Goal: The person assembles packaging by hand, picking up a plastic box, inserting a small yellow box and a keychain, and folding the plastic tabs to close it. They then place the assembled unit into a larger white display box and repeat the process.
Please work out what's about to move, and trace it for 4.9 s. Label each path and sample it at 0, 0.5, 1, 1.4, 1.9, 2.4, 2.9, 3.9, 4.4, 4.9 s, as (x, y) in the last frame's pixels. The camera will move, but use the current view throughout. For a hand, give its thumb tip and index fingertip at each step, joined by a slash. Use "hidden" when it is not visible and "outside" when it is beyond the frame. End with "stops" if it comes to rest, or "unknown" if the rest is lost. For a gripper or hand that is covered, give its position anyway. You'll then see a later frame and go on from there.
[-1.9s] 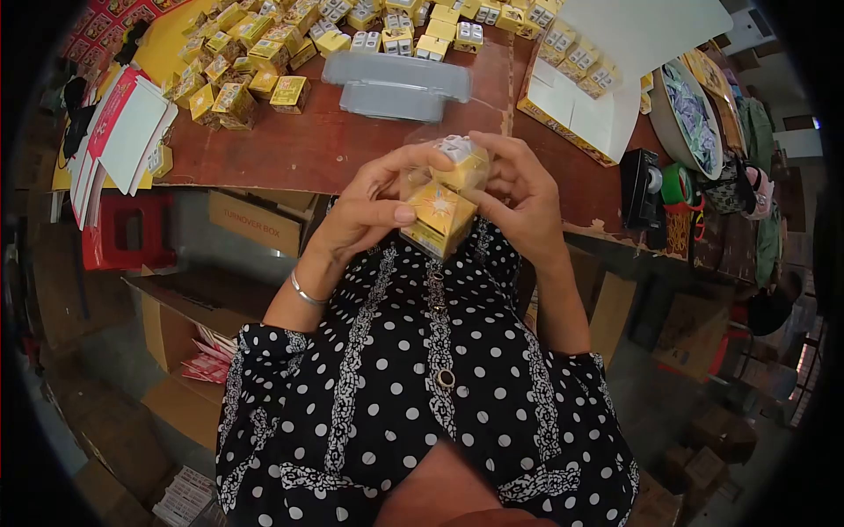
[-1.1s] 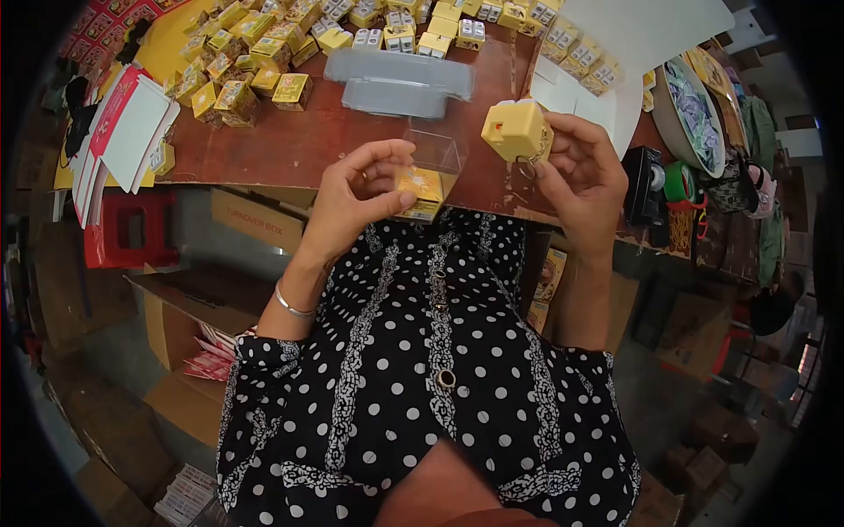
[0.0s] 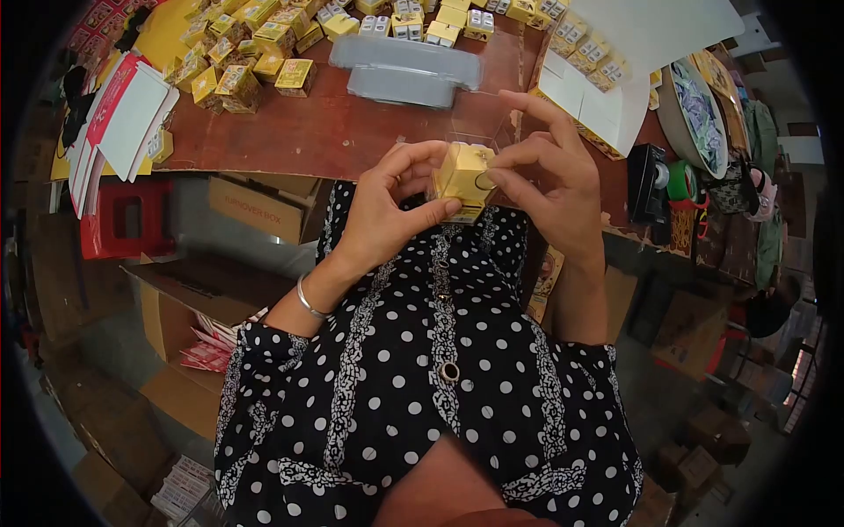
clear plastic box: (466, 179) (464, 174) (458, 172) (458, 173) (447, 158) (448, 155) (459, 171) (460, 255) (461, 265) (462, 265)
small yellow printed box: (459, 204) (448, 195) (444, 193) (448, 198) (429, 174) (431, 170) (456, 203) (457, 276) stops
yellow cube keychain: (468, 171) (469, 169) (463, 167) (464, 167) (454, 153) (455, 151) (460, 158) (464, 243) (465, 255) (465, 256)
left hand: (458, 204)/(450, 147) (457, 205)/(449, 149) (453, 199)/(441, 145) (454, 200)/(442, 148) (443, 187)/(428, 134) (443, 188)/(431, 130) (451, 192)/(426, 115) (452, 262)/(460, 225) (453, 251)/(457, 234) (463, 245)/(465, 234)
right hand: (494, 178)/(498, 158) (505, 157)/(506, 157) (491, 155)/(497, 154) (497, 146)/(498, 146) (492, 145)/(496, 150) (484, 149)/(491, 153) (480, 180)/(483, 126) (474, 244)/(476, 217) (478, 255)/(488, 247) (475, 242)/(481, 237)

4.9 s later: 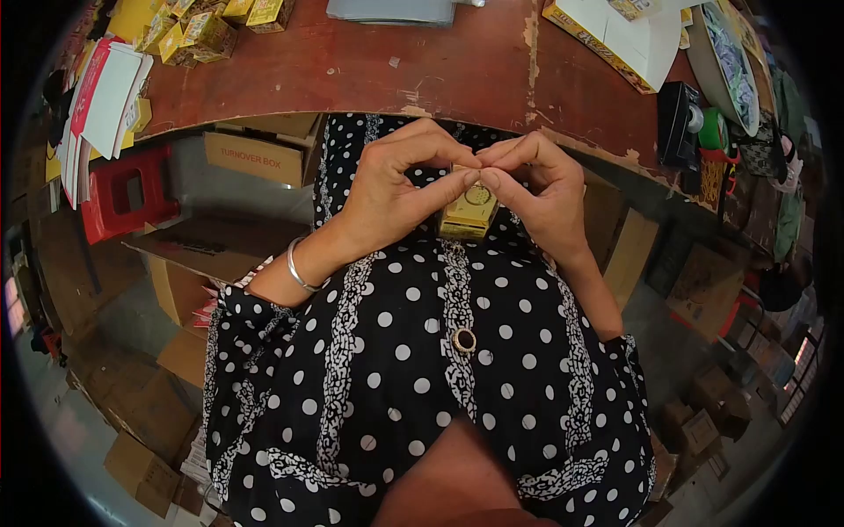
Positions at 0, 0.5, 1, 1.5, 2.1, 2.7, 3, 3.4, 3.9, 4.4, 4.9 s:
clear plastic box: (470, 203) (471, 205) (501, 174) (504, 179) (514, 181) (530, 122) (516, 116) (518, 128) (528, 176) (523, 180) (517, 178)
small yellow printed box: (464, 224) (463, 227) (493, 199) (494, 205) (504, 209) (519, 152) (503, 139) (514, 159) (541, 173) (530, 179) (525, 177)
yellow cube keychain: (473, 192) (475, 197) (504, 162) (507, 167) (517, 169) (532, 114) (521, 110) (521, 112) (507, 180) (501, 180) (495, 179)
left hand: (470, 179)/(473, 166) (461, 208)/(475, 183) (483, 177)/(495, 153) (487, 182)/(498, 157) (498, 181)/(512, 156) (515, 152)/(536, 132) (510, 148)/(524, 131) (506, 148)/(509, 117) (512, 200)/(536, 135) (501, 205)/(519, 156) (499, 208)/(514, 155)
right hand: (485, 176)/(493, 170) (492, 195)/(499, 188) (718, 164)/(712, 161) (696, 160)/(690, 160) (690, 175)/(685, 172) (564, 146)/(554, 131) (547, 136)/(551, 113) (527, 140)/(543, 107) (543, 207)/(557, 136) (693, 154)/(685, 157) (711, 159)/(705, 153)

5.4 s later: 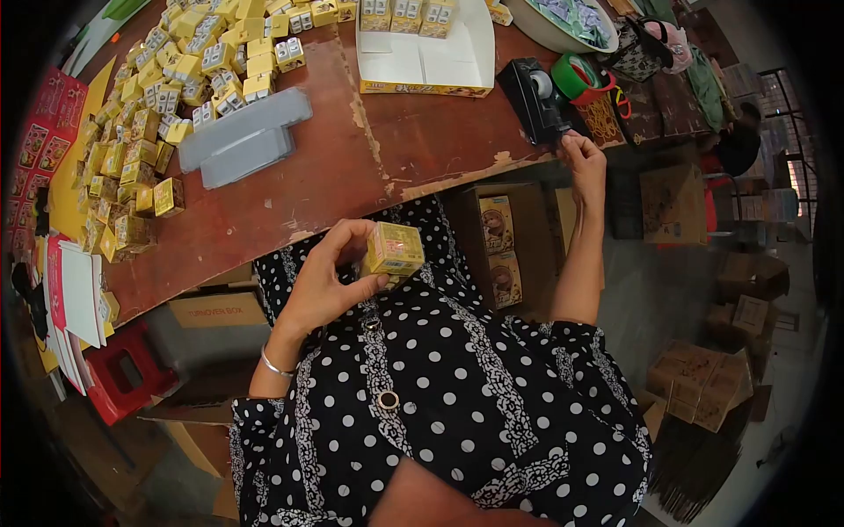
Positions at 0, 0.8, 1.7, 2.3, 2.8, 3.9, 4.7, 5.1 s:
clear plastic box: (392, 252) (364, 210) (345, 208) (339, 205) (373, 205) (471, 12) (467, 14) (471, 20)
small yellow printed box: (397, 248) (373, 204) (366, 208) (337, 196) (394, 224) (466, 21) (465, 23) (470, 31)
yellow cube keychain: (376, 263) (345, 220) (325, 198) (353, 223) (361, 195) (474, 6) (469, 8) (473, 14)
left hand: (387, 282)/(380, 236) (362, 238)/(339, 196) (344, 237)/(327, 223) (348, 238)/(313, 197) (358, 237)/(379, 235) (441, 92)/(442, 85) (423, 105)/(425, 99) (424, 110)/(426, 106)
right hand: (565, 135)/(562, 137) (438, 214)/(436, 226) (383, 229)/(391, 231) (363, 233)/(356, 184) (380, 204)/(362, 184) (480, 28)/outside (449, 39)/(450, 26) (441, 49)/(433, 42)

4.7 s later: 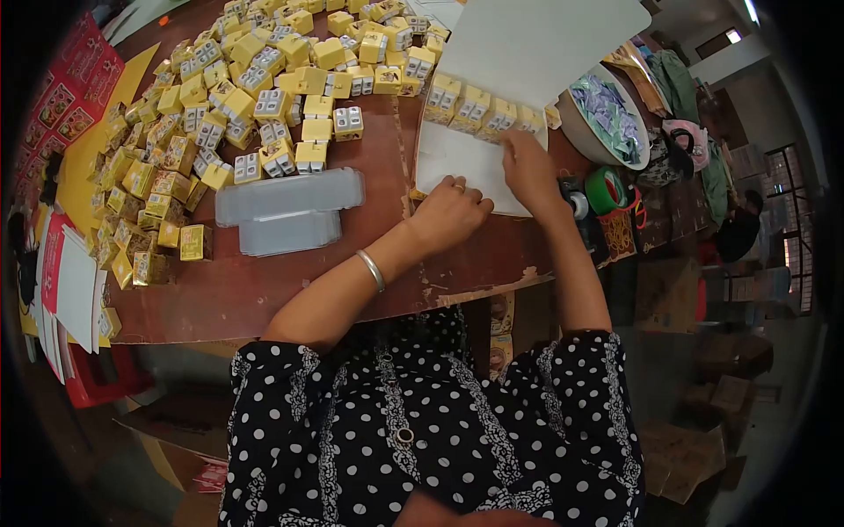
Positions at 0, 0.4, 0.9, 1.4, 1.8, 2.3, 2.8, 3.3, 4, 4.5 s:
clear plastic box: hidden hidden hidden hidden hidden (296, 205) (298, 288) (317, 331) (257, 376) (279, 387)
small yellow printed box: (196, 242) (196, 242) (196, 242) (196, 242) (196, 242) (196, 242) (196, 242) (196, 242) (196, 241) (291, 262)
left hand: (471, 214)/(473, 206) (470, 219)/(473, 213) (469, 219)/(473, 215) (471, 216)/(474, 213) (471, 226)/(483, 210) (271, 215)/(264, 178) (276, 279)/(268, 273) (319, 346)/(284, 293) (258, 388)/(248, 360) (273, 402)/(260, 361)
right hand: (507, 148)/(510, 133) (496, 155)/(489, 145) (472, 136)/(468, 132) (506, 154)/(502, 144) (505, 163)/(503, 153) (455, 255)/(449, 229) (374, 277)/(361, 233) (352, 356)/(319, 295) (196, 256)/(180, 227) (305, 284)/(267, 256)

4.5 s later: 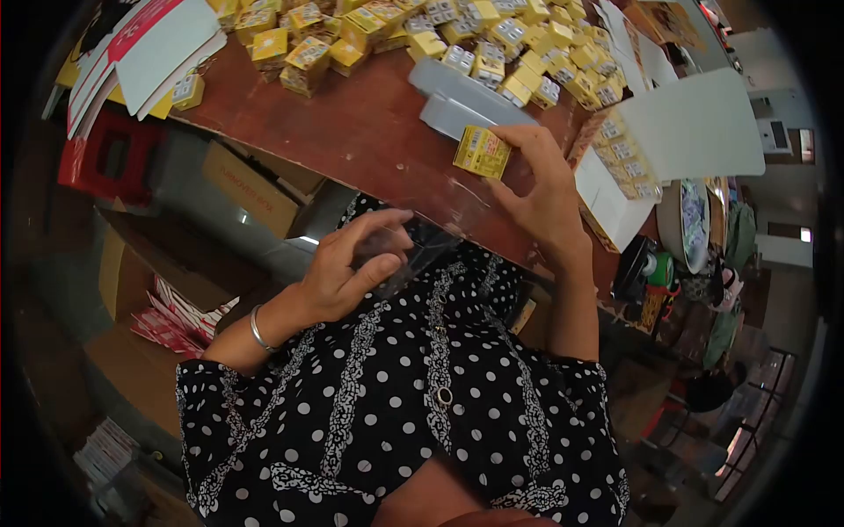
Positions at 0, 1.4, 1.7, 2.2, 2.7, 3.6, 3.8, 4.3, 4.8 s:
clear plastic box: (411, 248) (479, 230) (496, 238) (500, 243) (503, 261) (497, 251) (496, 254) (485, 239) (450, 223)
small yellow printed box: (481, 153) (532, 201) (537, 201) (501, 227) (499, 246) (493, 240) (494, 241) (461, 233) (430, 228)
left hand: (396, 260)/(403, 213) (467, 250)/(462, 201) (489, 261)/(489, 209) (499, 260)/(497, 199) (501, 261)/(506, 221) (499, 259)/(503, 210) (495, 255)/(504, 221) (465, 252)/(492, 181) (438, 253)/(444, 208)
right hand: (498, 175)/(498, 131) (537, 226)/(546, 185) (545, 227)/(568, 192) (517, 238)/(527, 204) (509, 251)/(519, 221) (511, 233)/(512, 230) (511, 239)/(514, 231) (515, 229)/(509, 197) (552, 104)/(559, 80)

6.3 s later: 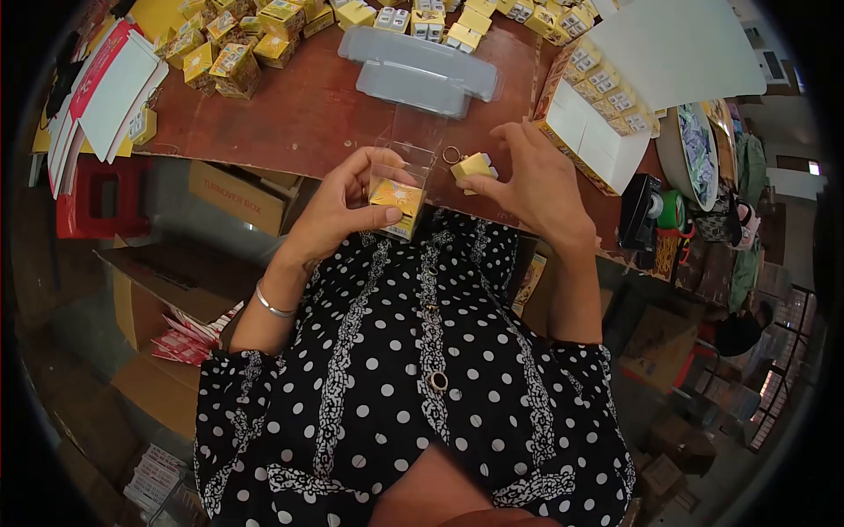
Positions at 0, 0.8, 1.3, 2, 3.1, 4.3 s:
clear plastic box: (400, 192) (398, 167) (432, 185) (439, 213) (434, 222) (445, 226)
small yellow printed box: (394, 207) (392, 188) (424, 202) (434, 238) (427, 245) (436, 249)
yellow cube keychain: (473, 173) (520, 123) (459, 146) (443, 201) (440, 209) (450, 212)
left hand: (402, 216)/(401, 163) (399, 205)/(379, 149) (435, 231)/(421, 160) (434, 233)/(439, 174) (440, 217)/(439, 165) (445, 211)/(448, 170)
right hand: (480, 174)/(497, 136) (524, 157)/(549, 132) (483, 175)/(505, 129) (459, 212)/(459, 166) (457, 190)/(460, 182) (462, 187)/(465, 185)

